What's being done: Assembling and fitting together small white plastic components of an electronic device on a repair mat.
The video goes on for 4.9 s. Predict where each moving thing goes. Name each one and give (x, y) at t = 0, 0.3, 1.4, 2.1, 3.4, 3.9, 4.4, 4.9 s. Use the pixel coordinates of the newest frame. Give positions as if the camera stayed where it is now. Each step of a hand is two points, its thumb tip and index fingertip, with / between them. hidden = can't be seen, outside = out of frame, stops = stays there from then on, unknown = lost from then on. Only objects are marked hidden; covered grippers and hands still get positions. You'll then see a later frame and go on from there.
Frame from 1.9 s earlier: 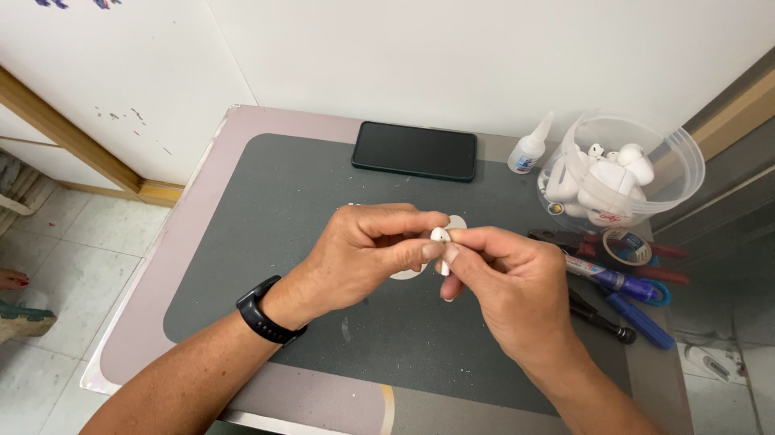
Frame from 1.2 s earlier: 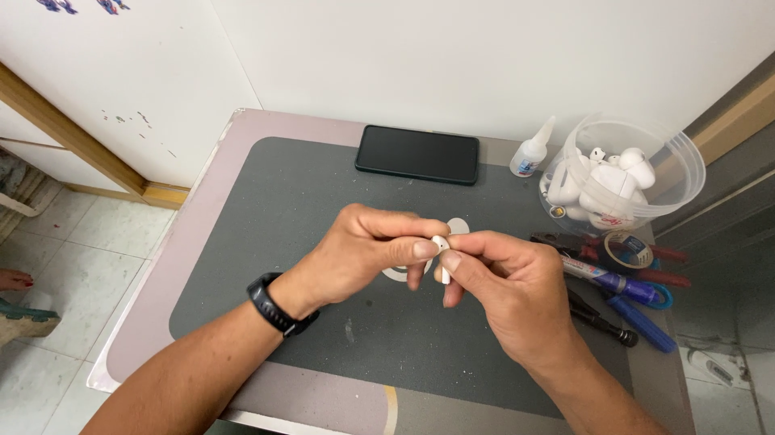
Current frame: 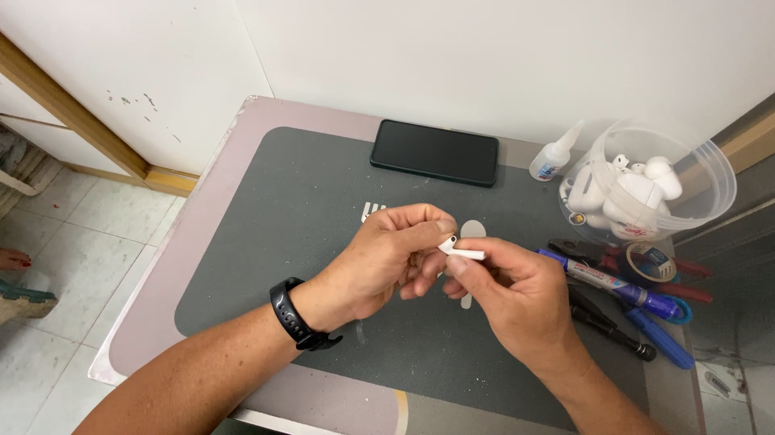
white wireless earbud: (459, 250) (463, 247) (471, 268) (476, 258) (450, 251) hidden hidden hidden
white wireless earbud: hidden (366, 224) (366, 224) (366, 224) (366, 224) (445, 249) (455, 243) (458, 248)
left hand: (452, 227)/(446, 248) (454, 226)/(459, 251) (471, 256)/(464, 274) (476, 248)/(487, 258) (348, 210)/(348, 209) (435, 249)/(446, 243) (447, 251)/(461, 239) (452, 253)/(469, 246)
right hand: (454, 261)/(447, 253) (467, 253)/(454, 259) (487, 248)/(486, 298) (492, 243)/(485, 278) (573, 189)/(567, 225) (445, 267)/(429, 261) (460, 258)/(445, 246) (469, 262)/(459, 248)

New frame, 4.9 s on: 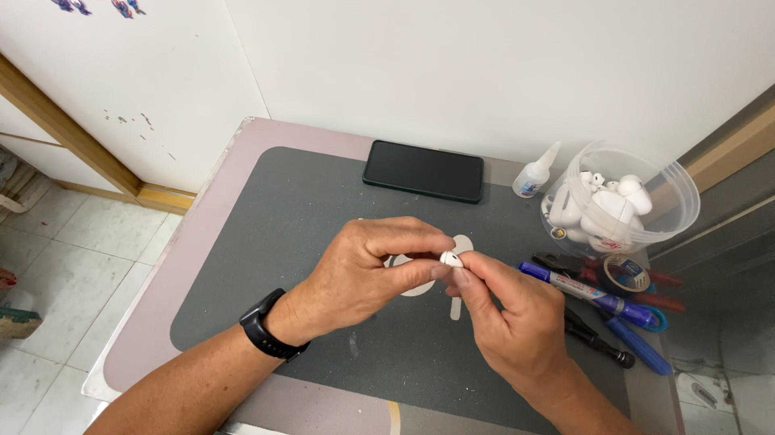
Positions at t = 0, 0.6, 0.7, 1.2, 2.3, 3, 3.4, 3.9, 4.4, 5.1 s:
left hand: (447, 264)/(462, 257) (443, 277)/(461, 256) (441, 272)/(462, 253) (439, 261)/(459, 251) (446, 261)/(458, 230) (448, 273)/(463, 254) (450, 277)/(465, 253) (438, 265)/(462, 253) (447, 262)/(456, 256) (443, 264)/(459, 244)
right hand: (462, 273)/(453, 260) (461, 278)/(459, 266) (462, 277)/(461, 264) (461, 272)/(447, 280) (462, 257)/(441, 274) (461, 270)/(454, 292) (463, 261)/(455, 267) (474, 254)/(450, 247) (448, 273)/(452, 254) (457, 271)/(461, 256)

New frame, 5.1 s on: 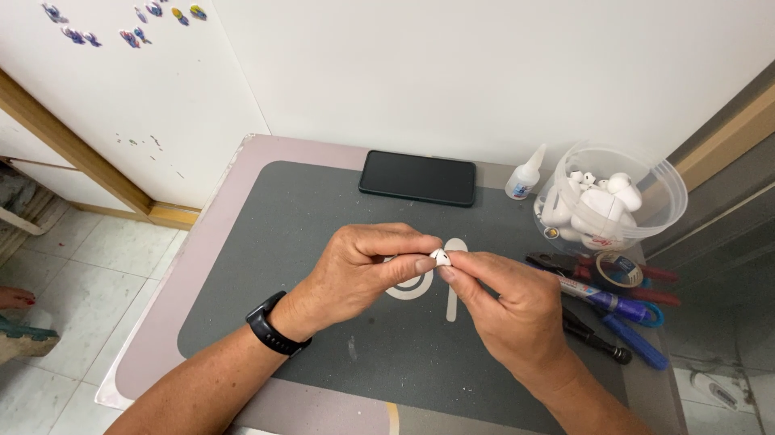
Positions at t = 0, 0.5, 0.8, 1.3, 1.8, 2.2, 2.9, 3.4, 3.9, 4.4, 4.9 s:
left hand: (427, 265)/(443, 245) (428, 266)/(445, 247) (431, 264)/(448, 245) (433, 259)/(446, 240) (434, 252)/(443, 246) (429, 251)/(445, 237) (429, 267)/(444, 244) (432, 270)/(449, 242) (432, 271)/(446, 245) (433, 252)/(449, 263) (438, 254)/(465, 250)
right hand: (444, 272)/(447, 257) (443, 272)/(444, 261) (447, 271)/(448, 261) (446, 268)/(439, 269) (447, 262)/(434, 275) (446, 262)/(432, 259) (448, 268)/(435, 272) (451, 273)/(443, 271) (450, 273)/(446, 268) (454, 263)/(437, 272) (450, 264)/(437, 284)

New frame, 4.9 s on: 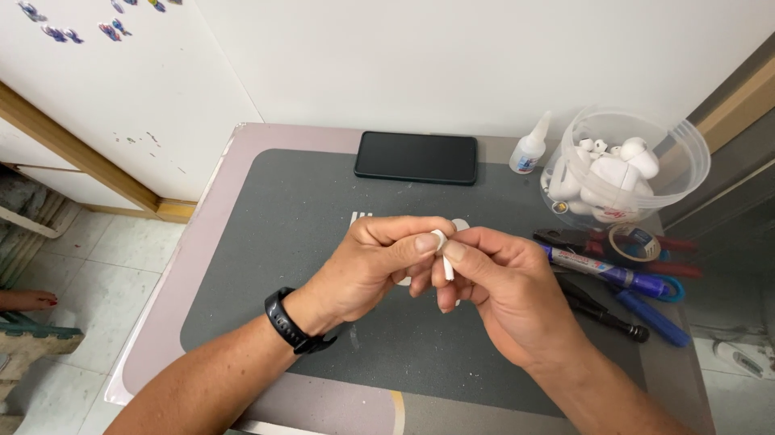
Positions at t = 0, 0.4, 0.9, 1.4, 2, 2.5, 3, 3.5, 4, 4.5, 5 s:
left hand: (433, 238)/(463, 231) (429, 252)/(445, 220) (428, 259)/(447, 242) (432, 281)/(439, 265) (428, 259)/(440, 250) (424, 258)/(440, 241) (430, 264)/(447, 242) (430, 252)/(443, 260) (438, 236)/(442, 265) (430, 238)/(445, 225) (430, 250)/(446, 234)
right hand: (447, 247)/(435, 269) (448, 247)/(429, 254) (439, 265)/(429, 269) (439, 271)/(436, 270) (438, 260)/(429, 243) (443, 262)/(444, 244) (446, 264)/(440, 260) (441, 259)/(431, 288) (447, 246)/(429, 277) (447, 246)/(433, 256) (452, 246)/(436, 257)

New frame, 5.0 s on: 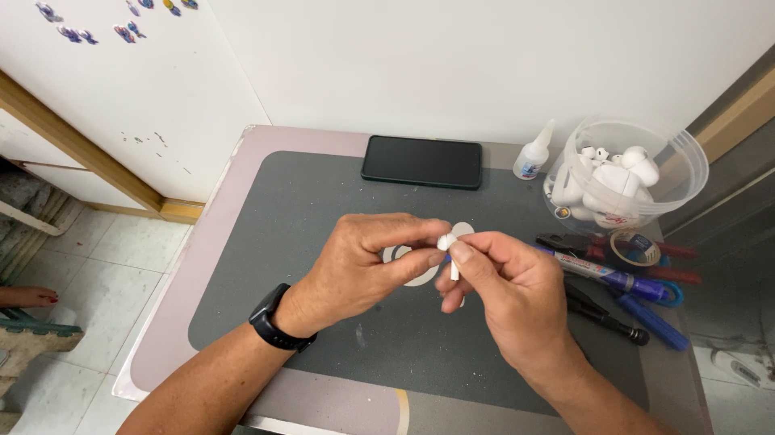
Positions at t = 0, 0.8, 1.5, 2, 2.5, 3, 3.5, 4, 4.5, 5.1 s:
left hand: (438, 250)/(453, 234) (435, 256)/(449, 241) (435, 264)/(456, 244) (438, 254)/(442, 256) (434, 270)/(450, 236) (438, 265)/(462, 236) (434, 273)/(454, 237) (435, 263)/(445, 225) (434, 248)/(442, 250) (434, 258)/(457, 232)
right hand: (458, 246)/(443, 258) (457, 254)/(438, 267) (454, 262)/(434, 278) (448, 258)/(433, 261) (458, 270)/(453, 256) (463, 272)/(462, 270) (462, 274)/(459, 274) (467, 247)/(455, 278) (458, 250)/(449, 271) (456, 256)/(451, 251)

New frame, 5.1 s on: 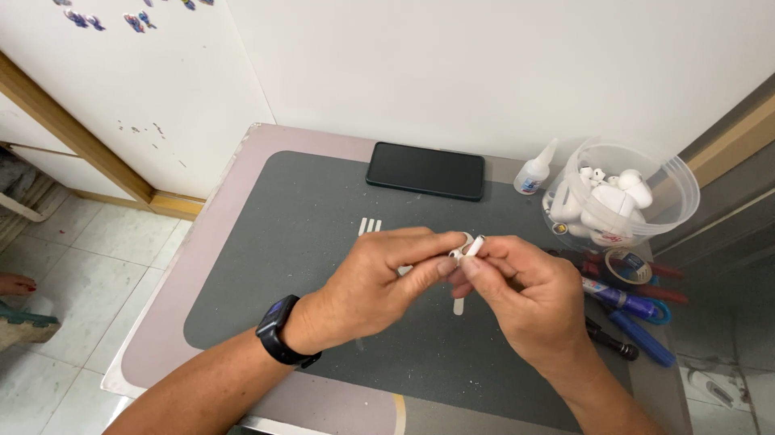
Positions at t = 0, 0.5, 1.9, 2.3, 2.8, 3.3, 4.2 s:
left hand: (449, 265)/(471, 241) (444, 262)/(470, 244) (455, 258)/(459, 267) (456, 255)/(458, 262) (451, 248)/(459, 265) (449, 256)/(473, 257) (458, 273)/(474, 241)

